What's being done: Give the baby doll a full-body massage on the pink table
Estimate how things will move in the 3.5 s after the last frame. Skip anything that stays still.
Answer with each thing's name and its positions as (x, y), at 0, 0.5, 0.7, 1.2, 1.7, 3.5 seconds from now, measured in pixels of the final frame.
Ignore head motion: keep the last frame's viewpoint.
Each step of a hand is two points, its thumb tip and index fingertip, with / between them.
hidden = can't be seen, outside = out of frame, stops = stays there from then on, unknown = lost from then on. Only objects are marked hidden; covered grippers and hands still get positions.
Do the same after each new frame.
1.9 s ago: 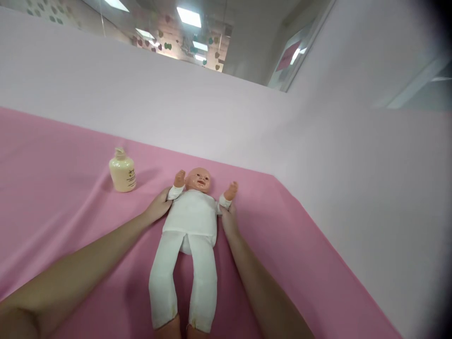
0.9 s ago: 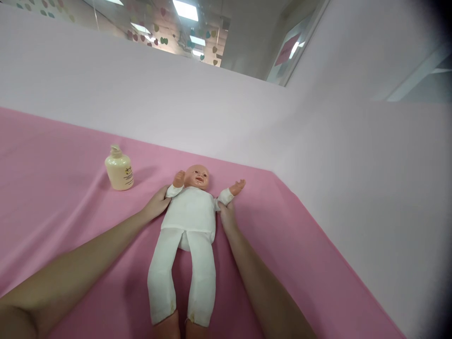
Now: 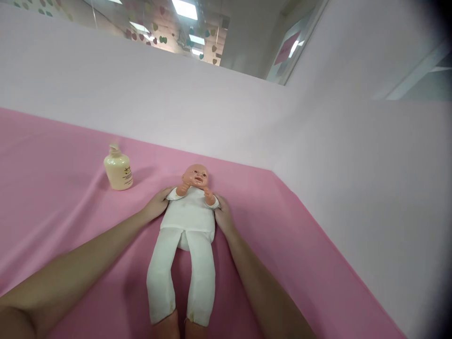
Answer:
left hand: (171, 198)/(181, 188) (171, 199)/(182, 188) (171, 199)/(181, 188) (172, 199)/(181, 189) (172, 198)/(180, 189) (173, 193)/(170, 188)
right hand: (214, 205)/(209, 194) (214, 206)/(210, 193) (213, 206)/(210, 193) (214, 205)/(211, 193) (213, 204)/(210, 193) (220, 200)/(227, 191)

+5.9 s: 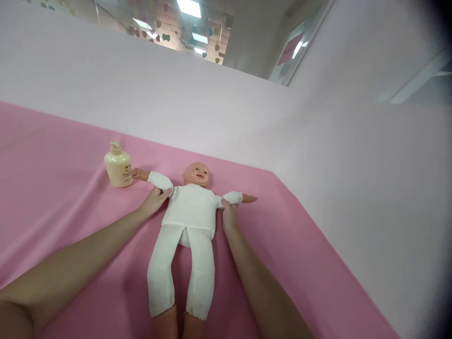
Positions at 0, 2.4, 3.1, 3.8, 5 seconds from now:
left hand: (173, 188)/(172, 188) (169, 190)/(166, 184) (171, 195)/(181, 183) (174, 194)/(169, 172) (172, 189)/(171, 183)
right hand: (223, 199)/(234, 190) (223, 201)/(223, 194) (215, 203)/(211, 192) (214, 203)/(230, 187) (217, 199)/(216, 191)

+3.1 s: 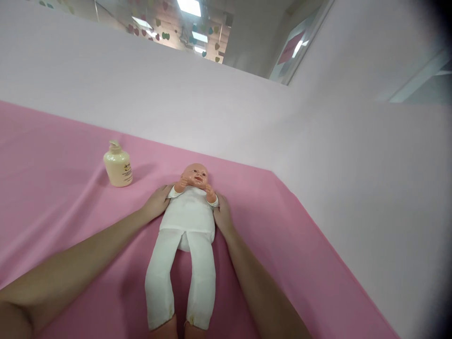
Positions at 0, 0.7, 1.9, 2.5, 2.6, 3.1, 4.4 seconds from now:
left hand: (171, 196)/(180, 184) (174, 195)/(168, 173) (171, 190)/(171, 183) stops
right hand: (215, 204)/(210, 192) (213, 203)/(230, 187) (216, 200)/(215, 192) (217, 199)/(215, 191) (217, 199)/(215, 191) (217, 200)/(216, 191) (215, 200)/(212, 190)

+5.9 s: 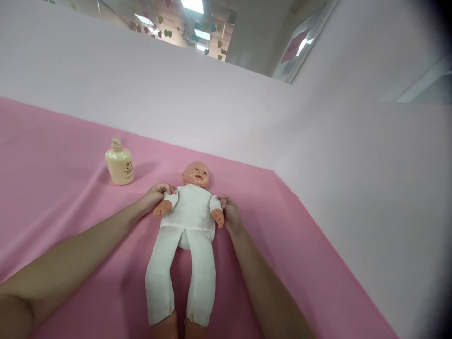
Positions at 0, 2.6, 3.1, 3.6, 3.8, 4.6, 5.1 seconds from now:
left hand: (166, 199)/(167, 195) (169, 196)/(169, 186) (171, 192)/(172, 182) (172, 188)/(170, 177) (170, 188)/(171, 179) (172, 190)/(174, 182) (173, 192)/(171, 178)
right hand: (219, 206)/(224, 203) (218, 202)/(223, 201) (219, 200)/(223, 193) (219, 198)/(221, 191) (219, 198)/(220, 191) (219, 198)/(218, 190) (219, 200)/(222, 193)

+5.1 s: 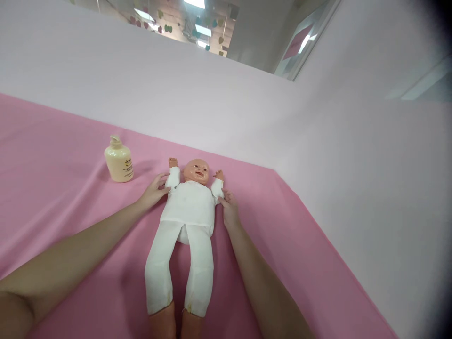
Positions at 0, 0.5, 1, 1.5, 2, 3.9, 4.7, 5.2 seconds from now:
left hand: (173, 189)/(171, 175) (169, 192)/(171, 183) (174, 190)/(174, 182) (173, 184)/(170, 175) (171, 184)/(169, 176) (171, 191)/(172, 184) (171, 183)/(171, 178) (171, 183)/(169, 181)

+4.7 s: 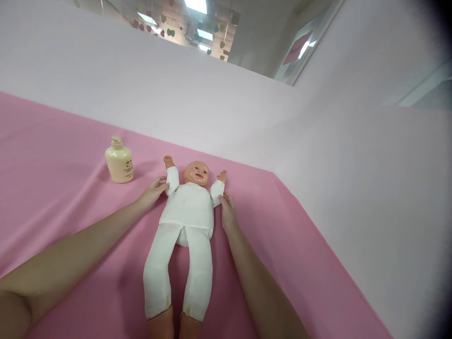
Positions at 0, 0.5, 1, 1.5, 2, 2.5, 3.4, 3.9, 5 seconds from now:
left hand: (170, 185)/(171, 179) (170, 184)/(168, 182) (171, 186)/(172, 183) (172, 189)/(169, 179) (168, 194)/(170, 184) (174, 191)/(175, 185) (174, 188)/(171, 179) (174, 188)/(172, 179) (171, 193)/(171, 188)
right hand: (220, 195)/(220, 192) (217, 196)/(220, 188) (216, 197)/(218, 188) (217, 199)/(221, 190) (217, 203)/(222, 202) (220, 198)/(219, 195) (218, 198)/(222, 191) (216, 198)/(219, 191) unknown

